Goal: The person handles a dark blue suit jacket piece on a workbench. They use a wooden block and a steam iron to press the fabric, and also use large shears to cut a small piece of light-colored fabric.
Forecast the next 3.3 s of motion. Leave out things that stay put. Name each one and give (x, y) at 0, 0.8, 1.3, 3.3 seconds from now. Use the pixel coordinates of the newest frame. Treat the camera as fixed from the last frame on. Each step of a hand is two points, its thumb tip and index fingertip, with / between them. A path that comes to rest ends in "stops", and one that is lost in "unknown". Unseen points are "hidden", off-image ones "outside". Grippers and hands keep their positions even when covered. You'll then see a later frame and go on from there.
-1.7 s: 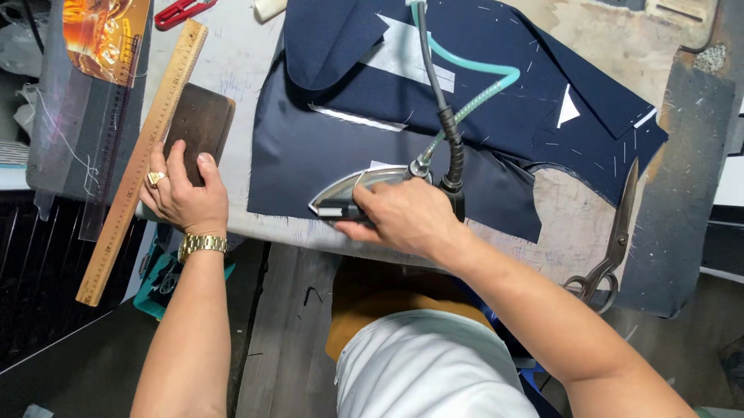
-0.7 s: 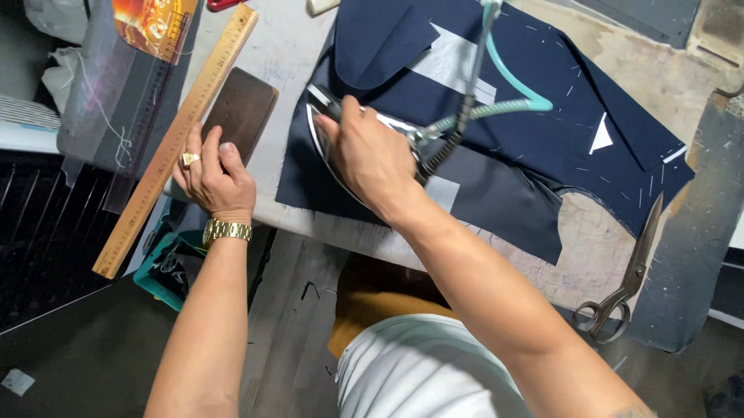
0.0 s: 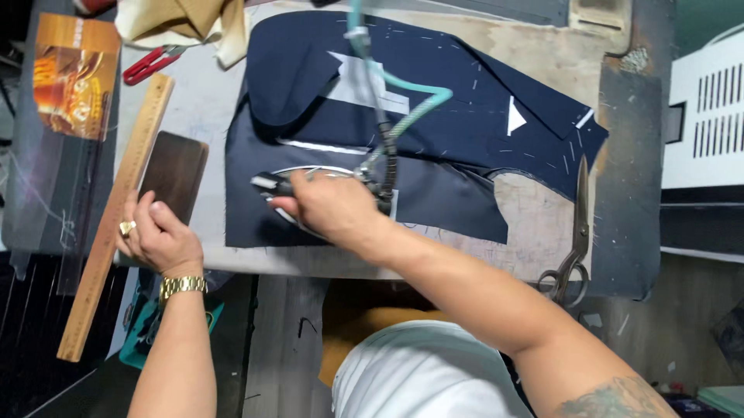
steam iron: (325, 200) (372, 197) (327, 183) outside
dark wooden block: (172, 180) (172, 180) (172, 180) (203, 201)
left hand: (154, 205)/(153, 194) (164, 199)/(158, 190) (199, 205)/(165, 182) (225, 227)/(194, 216)
right hand: (276, 207)/(304, 183) (313, 228)/(340, 211) (273, 195)/(312, 175) unknown

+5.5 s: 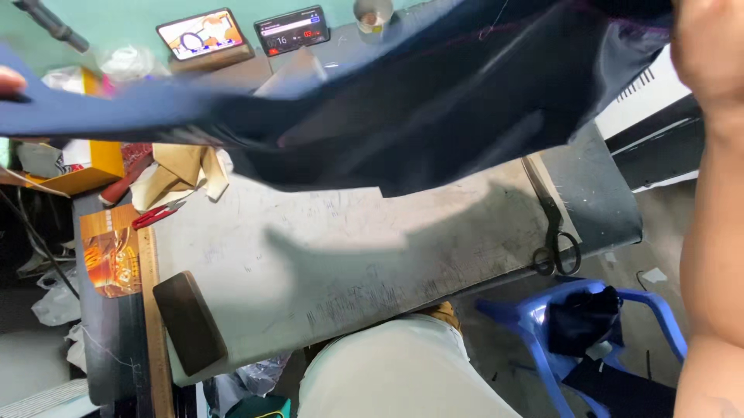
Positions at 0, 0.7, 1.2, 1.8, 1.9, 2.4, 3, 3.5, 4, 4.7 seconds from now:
dark blue jacket piece: hidden (270, 156) (382, 231) (476, 186) (413, 249) (372, 256) (359, 198) (369, 207) (384, 210) (358, 191)

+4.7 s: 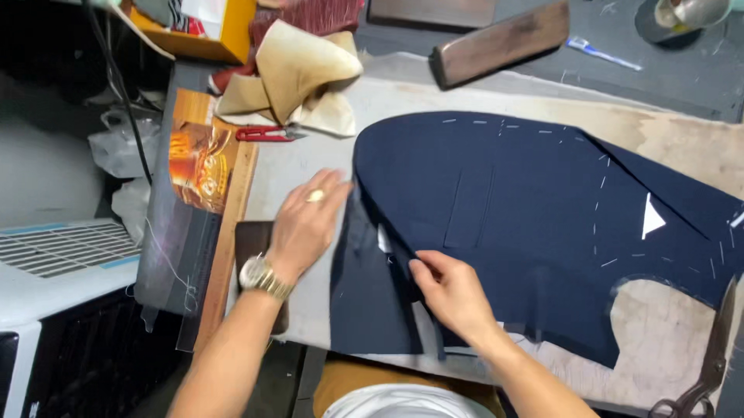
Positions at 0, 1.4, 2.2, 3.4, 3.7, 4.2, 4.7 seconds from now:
dark blue jacket piece: (517, 232) (518, 233) (520, 232) (542, 230) stops
large metal shears: (715, 354) (715, 354) (715, 354) (715, 354) (723, 356) outside outside
left hand: (336, 200)/(351, 184) (438, 327)/(444, 297) (521, 336)/(542, 329) (516, 306)/(544, 290) (515, 300)/(537, 284) (528, 293)/(547, 274) (534, 302)/(553, 281)
right hand: (417, 264)/(414, 254) (508, 289)/(515, 278) (566, 335)/(567, 325) (552, 364)/(556, 352) (729, 376)/outside (580, 327)/(582, 315) (571, 358)/(567, 349)

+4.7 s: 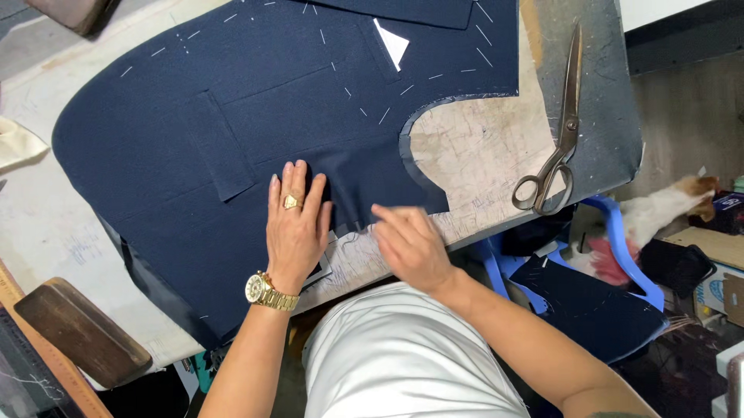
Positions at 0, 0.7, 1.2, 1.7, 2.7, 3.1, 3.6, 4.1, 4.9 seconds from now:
left hand: (329, 202)/(325, 175) (327, 198)/(323, 167) (344, 244)/(343, 214) (358, 258)/(349, 228) (312, 240)/(311, 211) (239, 138)/(217, 101) (258, 64)/(240, 17) (191, 85)/(162, 43) (198, 75)/(171, 28)
right hand: (377, 234)/(372, 228) (352, 206)/(353, 191) (378, 245)/(378, 234) (375, 253)/(372, 243) (374, 238)/(371, 228) (346, 80)/(345, 54) (269, 43)/(269, 12) (245, 55)/(248, 26) (231, 58)/(227, 32)

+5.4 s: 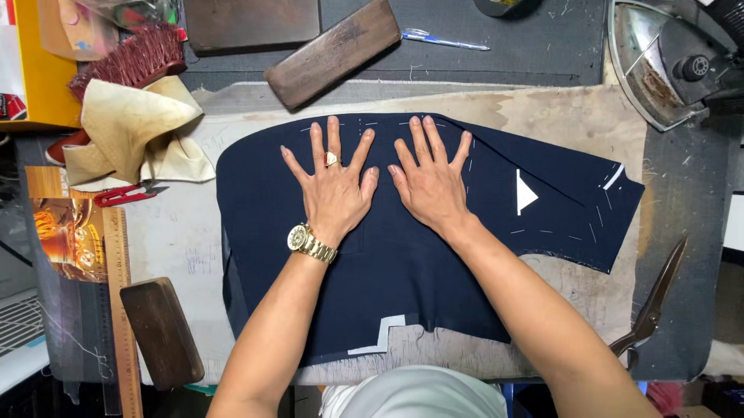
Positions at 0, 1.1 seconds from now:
long brown wooden block: (332, 53) (365, 116)
left hand: (373, 171)/(372, 132) (358, 145)/(371, 104)
right hand: (390, 166)/(397, 143) (388, 170)/(427, 131)

